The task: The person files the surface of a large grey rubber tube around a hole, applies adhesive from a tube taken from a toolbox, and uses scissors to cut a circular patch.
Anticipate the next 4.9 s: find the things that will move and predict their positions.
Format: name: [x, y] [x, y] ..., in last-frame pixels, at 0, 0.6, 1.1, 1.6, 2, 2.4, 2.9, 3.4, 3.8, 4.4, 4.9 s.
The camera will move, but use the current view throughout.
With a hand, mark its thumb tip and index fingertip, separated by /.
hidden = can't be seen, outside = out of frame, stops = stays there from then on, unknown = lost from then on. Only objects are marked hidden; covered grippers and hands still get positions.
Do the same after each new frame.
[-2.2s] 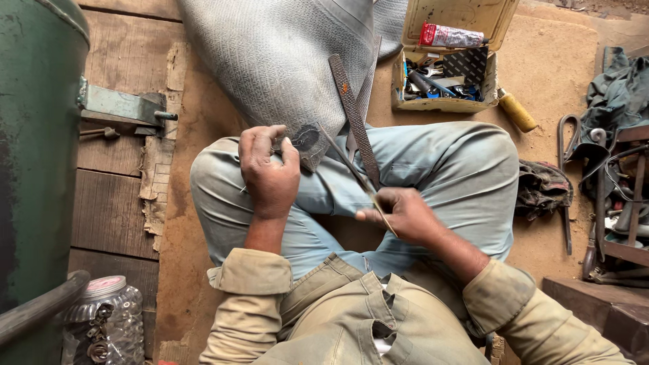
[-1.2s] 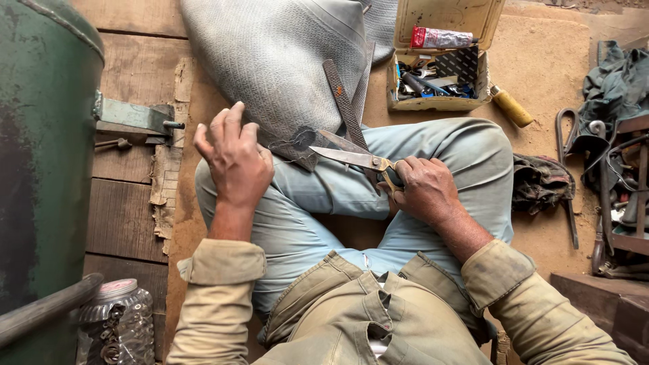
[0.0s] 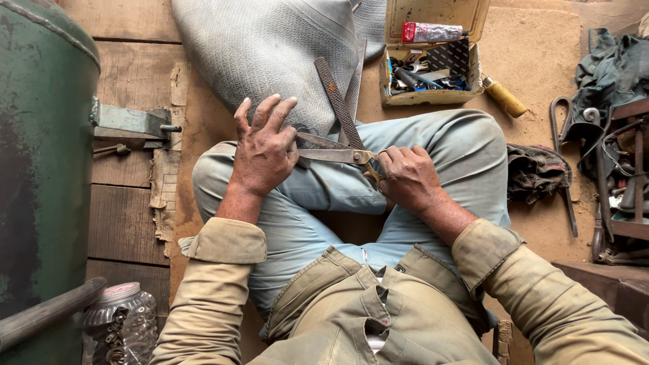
metal scissors with brass handles: [355, 156] [333, 147] [328, 148] [324, 149] [372, 110] [589, 138] [540, 158] stops
large grey rubber tube: [272, 64] [272, 64] [272, 64] [272, 64] [272, 64] [272, 64] [272, 64] [272, 64] [272, 64] [258, 55] [256, 60]
sewing needle with thread: hidden hidden hidden hidden hidden hidden hidden [165, 195] [53, 225] [287, 154] [284, 156]
left hand: [291, 145]/[290, 141] [293, 142]/[293, 134] [295, 143]/[294, 133] [295, 144]/[295, 130] [214, 119]/[216, 121] [166, 182]/[155, 170] [226, 196]/[220, 193] [160, 202]/[166, 196] [5, 240]/[33, 227] [280, 153]/[284, 155] [277, 155]/[281, 157]
right hand: [375, 177]/[384, 164] [347, 164]/[357, 150] [333, 173]/[352, 156] [328, 178]/[351, 157] [382, 139]/[402, 124] [550, 157]/[596, 179] [543, 134]/[562, 130] [329, 161]/[316, 128] [275, 175]/[273, 170] [285, 71]/[290, 91] [244, 76]/[258, 92]

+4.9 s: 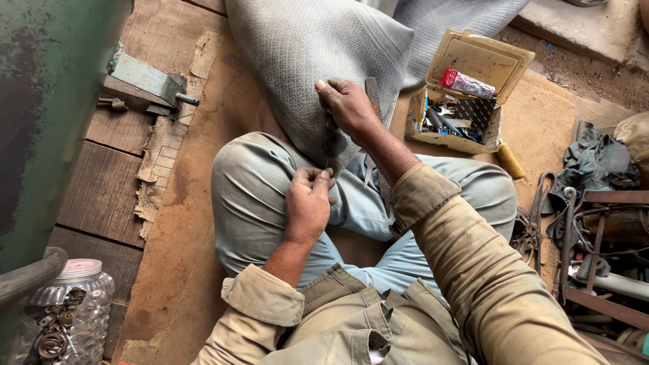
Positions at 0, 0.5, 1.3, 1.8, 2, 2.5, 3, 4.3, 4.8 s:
large grey rubber tube: [319, 69] [321, 68] [337, 67] [337, 67] [337, 67] [337, 67] [337, 67] [328, 65] [327, 64]
sewing needle with thread: [331, 174] [331, 173] [299, 168] [371, 170] [436, 127] [638, 137] hidden [351, 144] [353, 141]
left hand: [326, 171]/[326, 174] [328, 170]/[327, 176] [280, 141]/[286, 142] [358, 174]/[363, 175] [362, 184]/[363, 185] [358, 153]/[354, 150] [331, 173]/[322, 164] [332, 149]/[332, 138] [333, 148]/[333, 138]
right hand: [318, 84]/[325, 104] [299, 87]/[314, 105] [388, 118]/[387, 102] [392, 151]/[382, 142] [473, 117]/[461, 116] outside outside [358, 147]/[358, 141] [360, 142]/[359, 137]

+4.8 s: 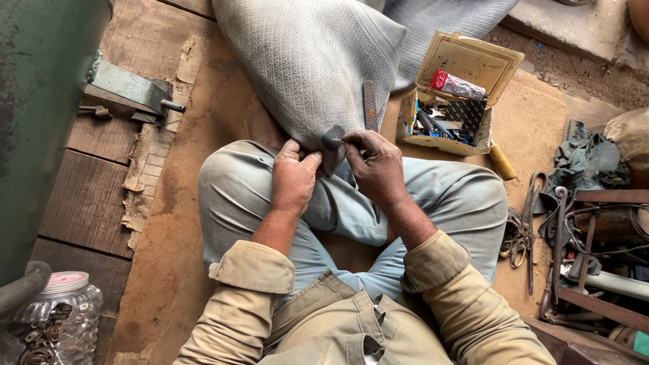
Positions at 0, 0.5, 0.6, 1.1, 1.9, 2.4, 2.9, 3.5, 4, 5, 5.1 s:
right hand: [346, 144]/[345, 139] [344, 144]/[344, 140] [344, 144]/[343, 140] [344, 144]/[345, 138] [343, 124]/[343, 120] [332, 123]/[331, 125] [332, 127]/[332, 129] [331, 131]/[332, 133] [330, 132]/[331, 133] [333, 131]/[334, 133] [332, 138]/[332, 139]

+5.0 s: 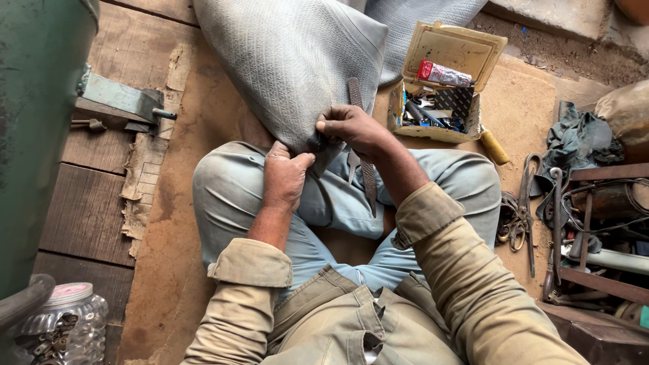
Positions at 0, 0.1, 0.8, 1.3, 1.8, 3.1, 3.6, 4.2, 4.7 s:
sewing needle with thread: [320, 135] [320, 141] [312, 148] [308, 171] [305, 150] [383, 134] [602, 269] [616, 263] [610, 246]
left hand: [313, 154]/[309, 135] [312, 156]/[308, 136] [296, 143]/[300, 140] [295, 139]/[300, 137] [295, 140]/[297, 143] [298, 136]/[303, 130] [303, 132]/[303, 133] [325, 152]/[297, 133] [321, 155]/[299, 133]
right hand: [318, 126]/[319, 128] [317, 133]/[318, 135] [311, 145]/[326, 152] [308, 175]/[317, 177] [310, 147]/[324, 153] [397, 134]/[389, 136] outside/[643, 246] outside outside

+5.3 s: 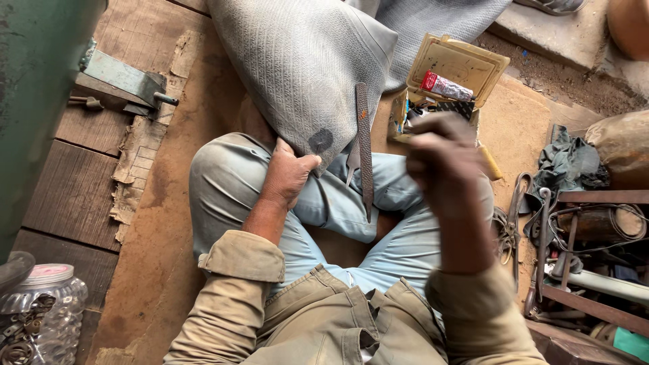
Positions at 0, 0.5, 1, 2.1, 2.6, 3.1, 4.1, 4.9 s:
sewing needle with thread: [412, 137] [328, 140] [324, 139] [325, 139] [324, 142] [324, 146] hidden [326, 149]
left hand: [319, 158]/[307, 128] [315, 159]/[304, 126] [318, 158]/[305, 125] [317, 155]/[305, 124] [318, 156]/[305, 125] [315, 157]/[308, 127] [315, 156]/[309, 142] [315, 155]/[314, 153]
right hand: [418, 146]/[414, 138] [338, 139]/[337, 136] [332, 139]/[330, 135] [330, 138]/[330, 135] [328, 143]/[329, 140] [332, 149]/[327, 148] unknown

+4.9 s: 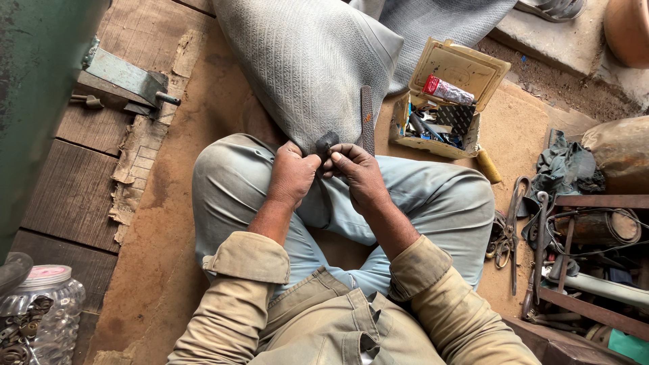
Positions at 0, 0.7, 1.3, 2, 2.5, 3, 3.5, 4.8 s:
sewing needle with thread: [329, 152] [331, 157] [325, 143] [345, 112] [358, 126] [370, 140] [312, 160] [342, 145]
left hand: [318, 158]/[317, 156] [318, 159]/[315, 156] [319, 159]/[319, 154] [321, 159]/[321, 147] [317, 157]/[313, 144] [319, 159]/[318, 140] [307, 138]/[315, 131] [301, 133]/[315, 137]
right hand: [336, 155]/[331, 151] [335, 159]/[333, 158] [330, 145]/[332, 140] [350, 98]/[348, 101] outside/[625, 37] [384, 136]/[386, 126] [319, 165]/[325, 166] [347, 149]/[345, 140]

